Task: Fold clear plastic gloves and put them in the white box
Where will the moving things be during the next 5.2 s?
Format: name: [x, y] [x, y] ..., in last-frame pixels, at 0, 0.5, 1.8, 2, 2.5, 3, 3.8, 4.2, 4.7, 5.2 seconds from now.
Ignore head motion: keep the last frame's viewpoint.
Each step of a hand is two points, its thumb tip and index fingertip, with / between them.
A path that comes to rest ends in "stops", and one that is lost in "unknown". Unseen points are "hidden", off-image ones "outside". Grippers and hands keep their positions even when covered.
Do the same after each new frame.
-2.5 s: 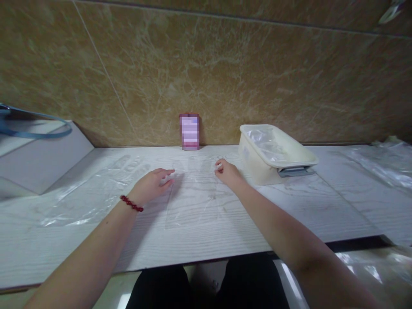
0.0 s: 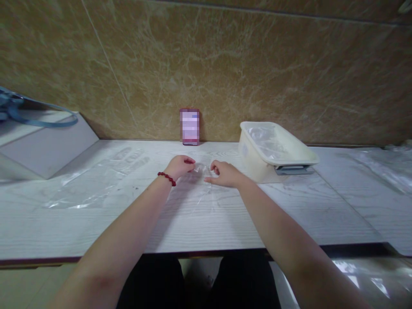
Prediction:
left hand: [196, 167]/[196, 165] [195, 169]/[197, 166] [192, 169]/[195, 165] [192, 169]/[195, 165] [194, 170]/[196, 165] [193, 169]/[195, 164] [207, 182]/[204, 169] [212, 186]/[203, 171] [211, 183]/[201, 168] [207, 181]/[196, 168]

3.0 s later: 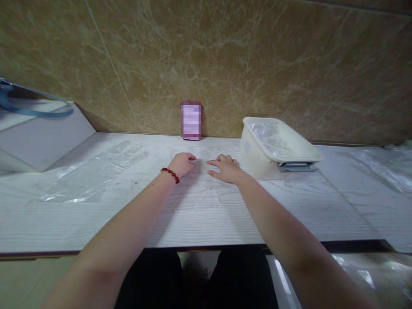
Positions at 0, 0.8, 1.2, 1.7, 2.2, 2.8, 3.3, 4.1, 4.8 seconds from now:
left hand: [194, 164]/[195, 160] [208, 177]/[205, 165] [213, 182]/[204, 166] [212, 179]/[202, 163] [208, 176]/[197, 163] [206, 175]/[195, 164] [173, 171]/[173, 159] [162, 215]/[167, 213] [156, 218]/[165, 211]
right hand: [208, 172]/[207, 163] [208, 173]/[207, 163] [208, 174]/[207, 163] [209, 175]/[207, 163] [210, 175]/[208, 164] [210, 173]/[208, 164] [211, 174]/[207, 164] [208, 173]/[205, 165] [219, 217]/[212, 204]

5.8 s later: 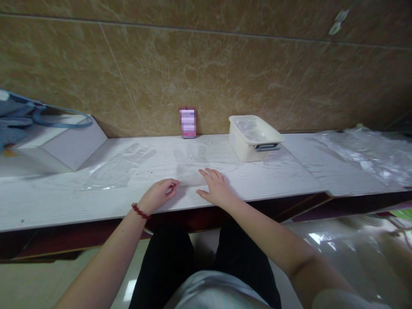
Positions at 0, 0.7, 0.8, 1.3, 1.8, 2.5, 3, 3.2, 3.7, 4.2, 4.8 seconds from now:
clear plastic glove: [193, 166] [192, 170] [192, 170] [192, 178] [195, 190] [192, 184] [192, 182] [192, 178] [191, 174] stops
left hand: [176, 188]/[179, 186] [179, 188]/[183, 183] [180, 187]/[183, 185] [175, 195]/[183, 188] [176, 202]/[189, 195] [177, 195]/[183, 191] [178, 190]/[182, 186] [178, 182]/[180, 181] [178, 171]/[171, 162] [181, 179]/[175, 169] [175, 174]/[174, 169]
right hand: [199, 191]/[201, 170] [207, 181]/[200, 172] [206, 180]/[199, 173] [209, 186]/[200, 183] [210, 188]/[200, 180] [212, 188]/[203, 184] [212, 188]/[204, 184] [209, 180]/[206, 180] [207, 169]/[207, 172] [206, 169]/[208, 170] [207, 168]/[209, 168]

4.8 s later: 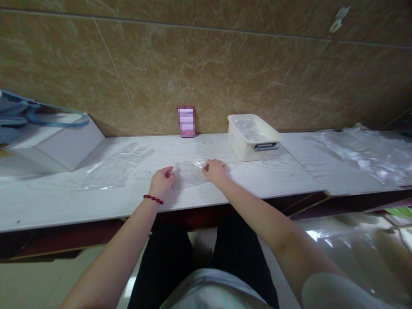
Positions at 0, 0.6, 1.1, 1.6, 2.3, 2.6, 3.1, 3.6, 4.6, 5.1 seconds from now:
left hand: [173, 174]/[172, 168] [173, 168]/[174, 163] [175, 166]/[179, 163] [173, 171]/[174, 168] [165, 180]/[169, 174] [164, 176]/[167, 170] [188, 179]/[186, 170] [188, 173]/[187, 164] [191, 175]/[184, 165] [177, 180]/[165, 174]
right hand: [205, 168]/[207, 168] [203, 165]/[203, 165] [205, 164]/[203, 160] [204, 164]/[202, 163] [204, 165]/[202, 164] [204, 165]/[202, 162] [202, 165]/[203, 162] [198, 159]/[197, 157] [194, 170]/[193, 161] unknown

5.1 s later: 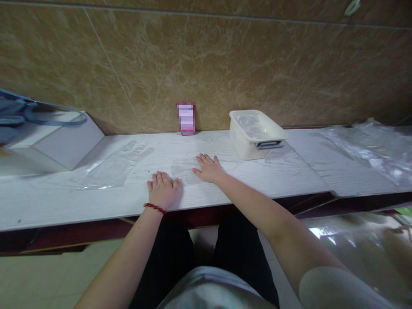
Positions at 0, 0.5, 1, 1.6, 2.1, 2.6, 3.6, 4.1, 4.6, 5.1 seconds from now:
clear plastic glove: [189, 172] [189, 172] [189, 172] [189, 172] [195, 170] [204, 170] [196, 170] [192, 160] stops
left hand: [177, 180]/[165, 173] [186, 179]/[180, 168] [192, 185]/[194, 175] [196, 184]/[196, 187] [198, 184]/[197, 176] [201, 173]/[203, 174] [187, 159]/[194, 158] [184, 155]/[189, 151] stops

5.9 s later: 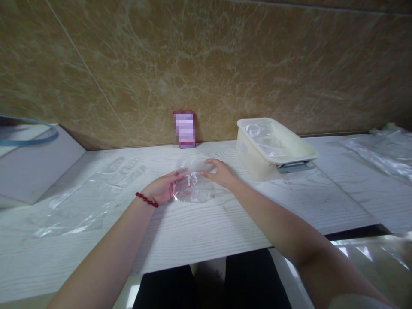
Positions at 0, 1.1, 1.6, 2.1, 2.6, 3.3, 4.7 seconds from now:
clear plastic glove: [192, 182] [194, 182] [193, 187] stops
left hand: [185, 177]/[188, 170] [185, 180]/[190, 173] [181, 181]/[183, 177] [176, 191]/[182, 190] [174, 190]/[184, 185] [172, 188]/[176, 190] [182, 203]/[188, 197]
right hand: [202, 173]/[205, 164] [202, 180]/[201, 170] [205, 180]/[202, 176] [208, 180]/[201, 183] [209, 181]/[201, 184] [212, 178]/[205, 182] [204, 196]/[200, 194]

